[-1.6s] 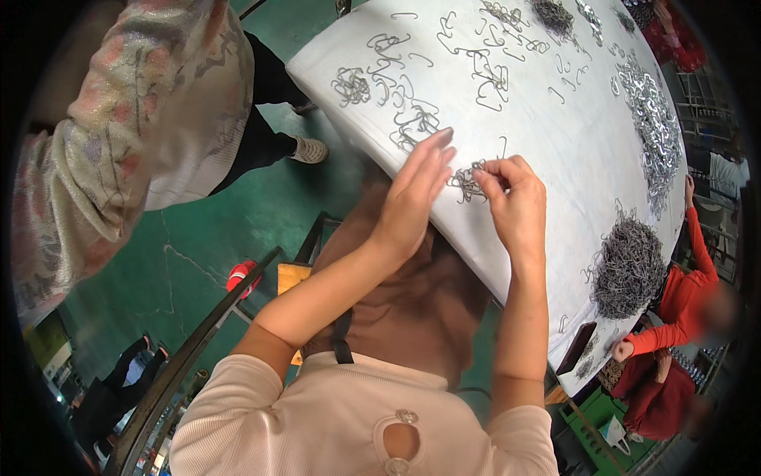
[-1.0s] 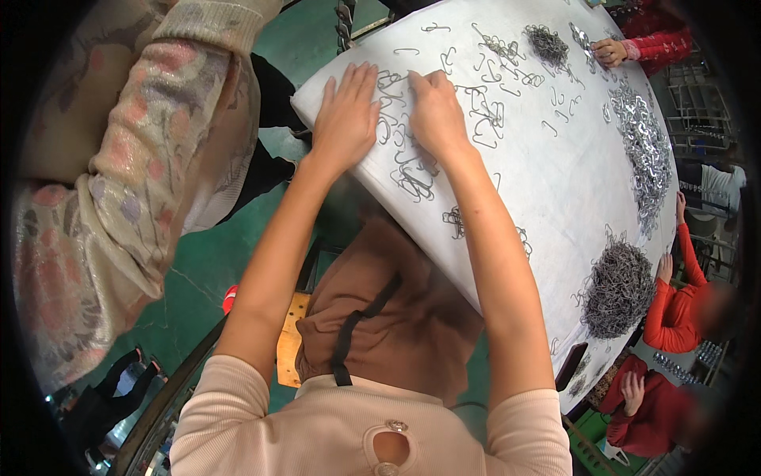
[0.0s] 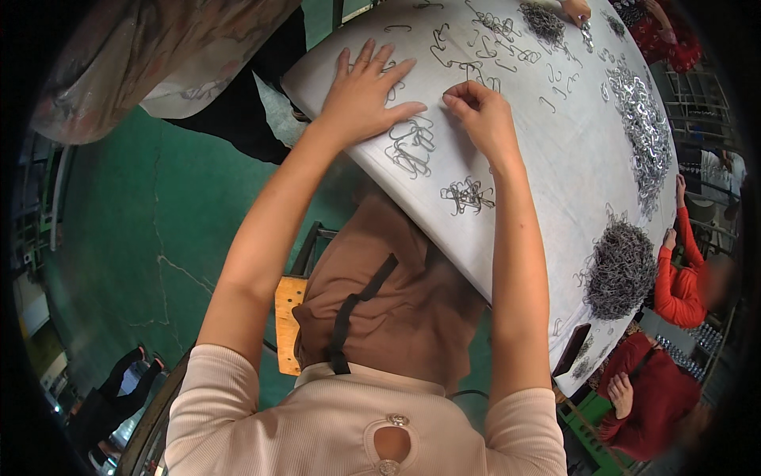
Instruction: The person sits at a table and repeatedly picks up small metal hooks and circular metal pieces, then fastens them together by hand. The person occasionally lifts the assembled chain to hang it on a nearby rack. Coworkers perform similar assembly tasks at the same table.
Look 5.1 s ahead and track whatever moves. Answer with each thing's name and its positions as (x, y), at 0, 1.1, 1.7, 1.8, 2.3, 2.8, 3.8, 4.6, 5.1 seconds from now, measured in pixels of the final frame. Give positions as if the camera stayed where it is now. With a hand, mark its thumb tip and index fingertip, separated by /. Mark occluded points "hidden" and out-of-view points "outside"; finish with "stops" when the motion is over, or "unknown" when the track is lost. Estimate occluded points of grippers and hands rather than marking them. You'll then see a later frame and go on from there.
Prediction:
bunch of small metal hooks: hidden (369, 72) (497, 117) (538, 171) (520, 232) stops
left hand: (401, 88)/(407, 59) (355, 83)/(361, 62) (476, 121)/(483, 96) (518, 172)/(526, 151) (484, 188)/(499, 179) (387, 92)/(391, 71) (513, 184)/(520, 181) (464, 62)/(459, 53) (464, 43)/(462, 34)
right hand: (446, 100)/(448, 97) (367, 87)/(374, 66) (483, 134)/(491, 117) (524, 183)/(531, 167) (530, 214)/(535, 200) (499, 167)/(502, 167) (531, 194)/(531, 192) (499, 221)/(506, 200) (501, 220)/(507, 201)

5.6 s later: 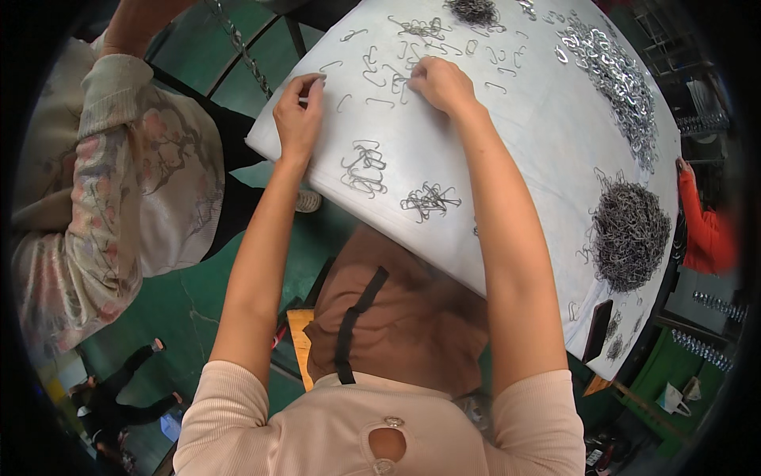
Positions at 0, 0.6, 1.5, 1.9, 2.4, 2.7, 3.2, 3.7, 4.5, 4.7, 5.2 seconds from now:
bunch of large wire hooks: (364, 169) (364, 169) (364, 169) (364, 169) (364, 169) (358, 177) (344, 207) (346, 196) (417, 157) (594, 230) hidden
left hand: (319, 82)/(323, 76) (315, 88)/(323, 81) (330, 166)/(335, 153) (348, 179)/(352, 156) (332, 164)/(338, 152) (319, 206)/(325, 195) (340, 207)/(349, 200) (333, 191)/(342, 185) (348, 184)/(352, 167) (353, 173)/(359, 157) (365, 166)/(366, 145)
right hand: (413, 80)/(417, 78) (386, 157)/(392, 139) (395, 132)/(401, 128) (506, 216)/(505, 210) (380, 198)/(390, 183) (359, 199)/(371, 178) (358, 208)/(360, 202) (363, 196)/(366, 187) (408, 164)/(410, 163) (582, 223)/(572, 225) (622, 343)/(620, 349)

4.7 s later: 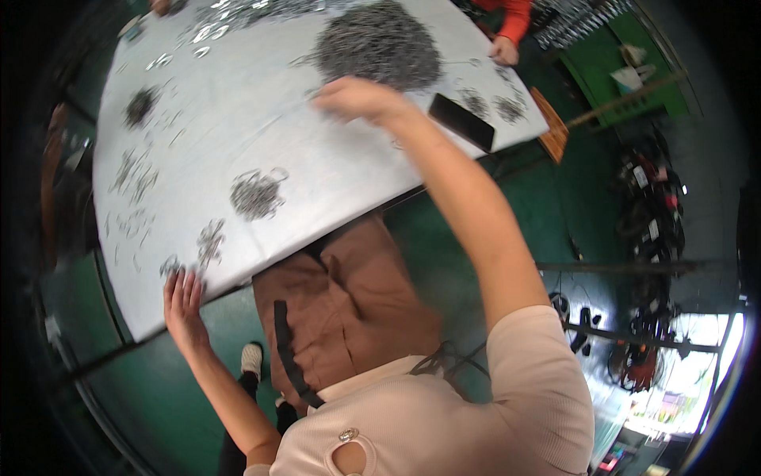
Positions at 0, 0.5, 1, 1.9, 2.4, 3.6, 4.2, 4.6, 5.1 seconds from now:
left hand: (174, 284)/(174, 270) (167, 275)/(163, 262) (145, 295)/(140, 284) (141, 258)/(138, 261) (194, 239)/(180, 231) (178, 254)/(171, 250) (133, 244)/(128, 236) (141, 283)/(138, 277) (143, 287)/(140, 281)
right hand: (311, 105)/(315, 113) (520, 105)/(528, 110) (471, 58)/(467, 49) (153, 188)/(152, 187) (123, 208)/(129, 198) (126, 224)/(131, 221) (167, 155)/(167, 161) (183, 108)/(188, 101) (188, 71)/(195, 72)

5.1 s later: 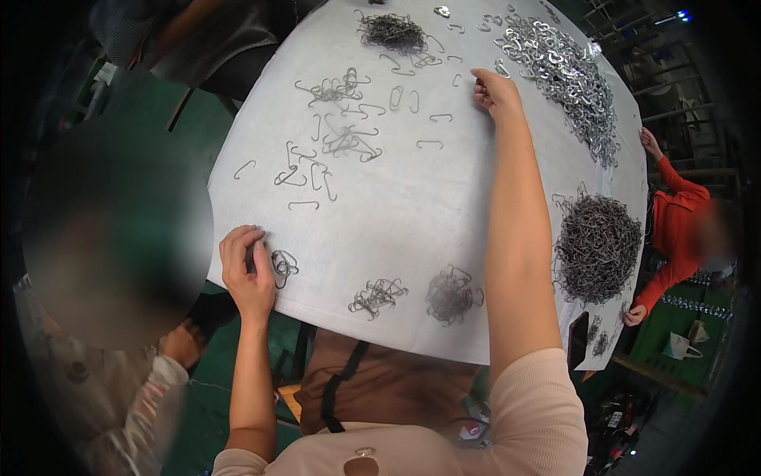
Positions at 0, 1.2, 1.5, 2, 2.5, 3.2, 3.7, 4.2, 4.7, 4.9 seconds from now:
right hand: (470, 69)/(471, 75) (466, 114)/(469, 120) (467, 267)/(472, 265) (446, 297)/(455, 283) (410, 252)/(411, 243) (326, 157)/(331, 143) (329, 118)/(339, 114) (377, 110)/(368, 113) (322, 197)/(326, 191) (349, 193)/(352, 187)

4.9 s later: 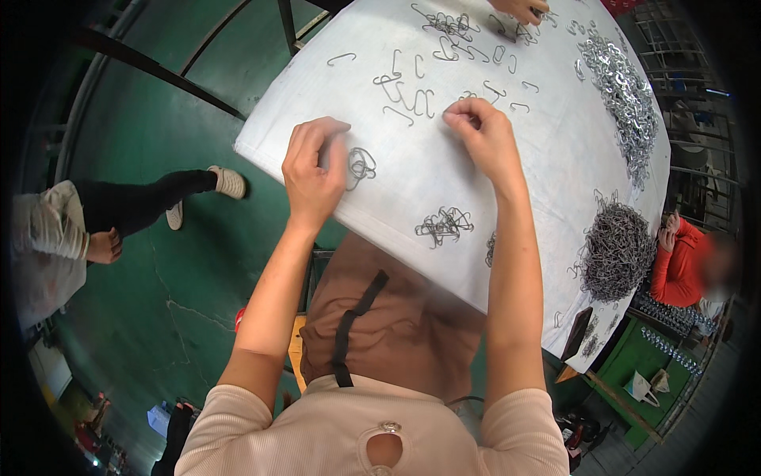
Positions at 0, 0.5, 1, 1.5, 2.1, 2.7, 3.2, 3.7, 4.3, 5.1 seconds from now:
small tangle of wire hooks: (468, 99) (468, 99) (468, 99) (468, 99) (468, 99) (468, 99) (468, 99) (442, 93) (475, 101) (469, 114)
right hand: (440, 119)/(441, 115) (450, 123)/(435, 113) (396, 86)/(405, 89) (520, 111)/(510, 109) (382, 69)/(389, 68) (435, 232)/(435, 224) (472, 135)/(473, 129) (459, 84)/(459, 79) (487, 106)/(488, 110) (478, 108)/(480, 108)

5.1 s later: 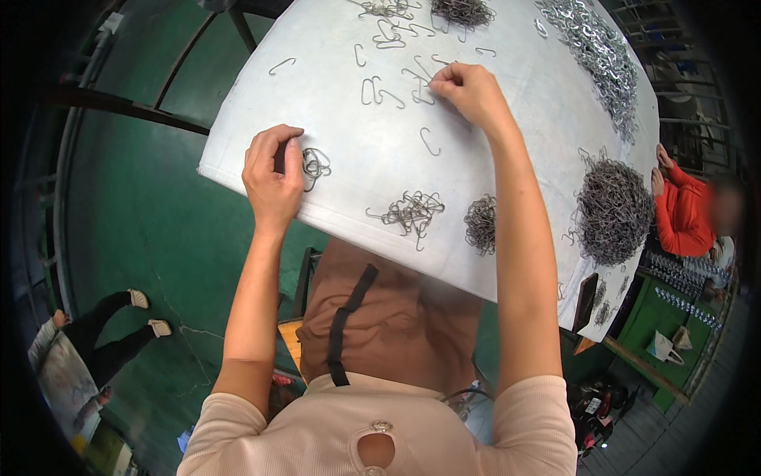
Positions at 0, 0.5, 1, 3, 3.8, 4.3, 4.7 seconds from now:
S-shaped wire hook: hidden hidden hidden hidden (523, 71) (605, 305) hidden
left hand: (292, 143)/(297, 134) (292, 140)/(297, 131) (295, 139)/(300, 130) (293, 150)/(298, 141) (288, 141)/(295, 133) (265, 124)/(267, 115) (250, 115)/(244, 107)
right hand: (434, 84)/(438, 83) (431, 104)/(440, 104) (444, 102)/(447, 101) (417, 33)/(423, 31) (525, 77)/(521, 79) (611, 300)/(607, 302) (601, 290)/(598, 289)

